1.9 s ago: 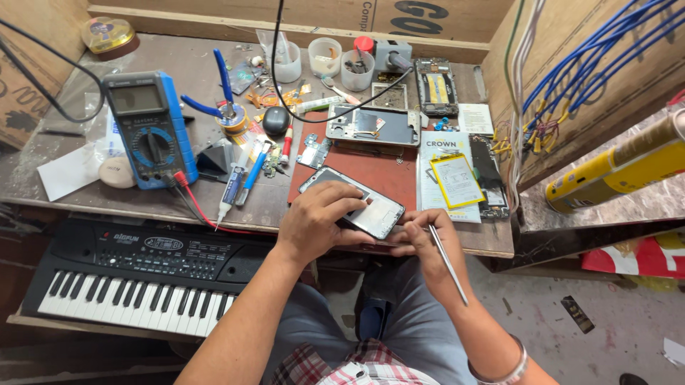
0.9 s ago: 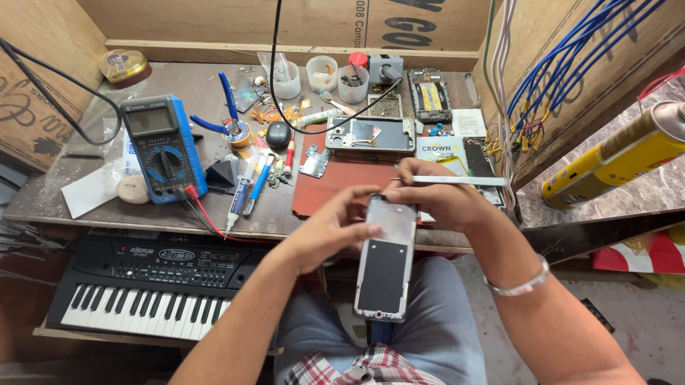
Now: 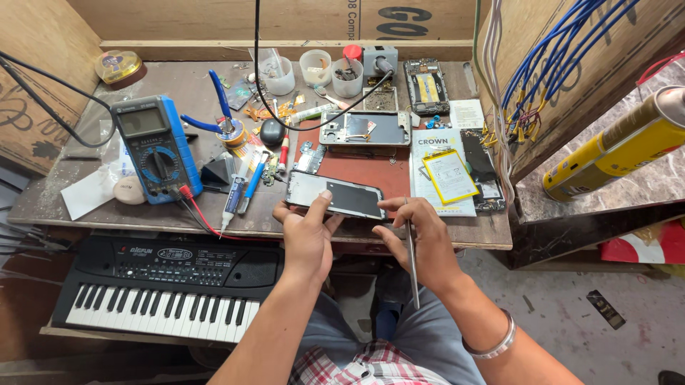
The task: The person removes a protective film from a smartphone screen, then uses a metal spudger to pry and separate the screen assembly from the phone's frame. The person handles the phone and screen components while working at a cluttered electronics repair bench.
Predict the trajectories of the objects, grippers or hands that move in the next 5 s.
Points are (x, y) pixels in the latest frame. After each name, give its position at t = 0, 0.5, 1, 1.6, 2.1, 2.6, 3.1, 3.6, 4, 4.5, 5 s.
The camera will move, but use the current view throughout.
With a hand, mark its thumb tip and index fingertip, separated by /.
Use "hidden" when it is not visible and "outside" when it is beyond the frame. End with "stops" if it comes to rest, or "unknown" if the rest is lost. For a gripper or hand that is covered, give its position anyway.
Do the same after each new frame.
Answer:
silver phone screen assembly with black patch: (335, 196) (334, 210) (338, 217) (328, 217) (327, 216) (327, 215) (327, 216) (326, 215) (327, 216) (332, 219) (331, 219)
slim metal spudger tool: (412, 263) (419, 255) (451, 245) (424, 229) (415, 218) (413, 215) (412, 216) (407, 211) (406, 204) (420, 216) (430, 228)
left hand: (324, 194)/(299, 191) (324, 232)/(278, 190) (337, 244)/(301, 196) (338, 250)/(293, 209) (327, 253)/(293, 213) (329, 253)/(294, 215) (329, 252)/(295, 215) (329, 252)/(295, 213) (330, 252)/(296, 214) (332, 254)/(297, 214) (341, 250)/(294, 200)
right hand: (378, 231)/(400, 221) (385, 219)/(406, 217) (434, 207)/(423, 199) (391, 214)/(392, 202) (382, 199)/(387, 199) (380, 198)/(385, 199) (378, 198)/(383, 199) (375, 194)/(380, 195) (373, 189)/(379, 191) (401, 192)/(405, 191) (410, 200)/(403, 194)

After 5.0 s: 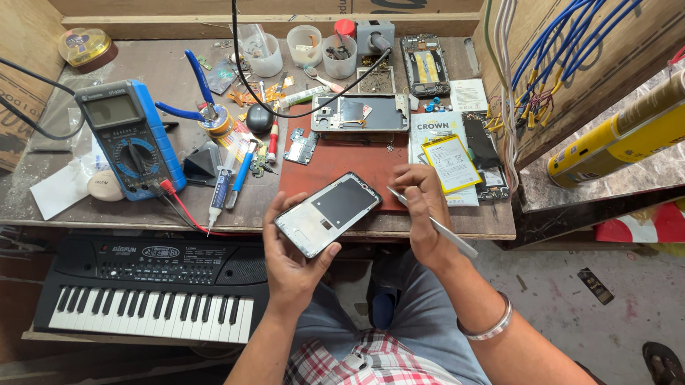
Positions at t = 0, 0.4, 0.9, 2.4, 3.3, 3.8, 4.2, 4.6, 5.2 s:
slim metal spudger tool: (433, 222) (433, 218) (426, 208) (432, 210) (429, 208) stops
left hand: (338, 248)/(286, 195) (337, 251)/(295, 207) (346, 252)/(300, 204) (339, 256)/(305, 218) stops
right hand: (412, 192)/(403, 186) (398, 196)/(403, 195) (399, 206)/(397, 195) (394, 201)/(393, 188) (392, 198)/(389, 188) stops

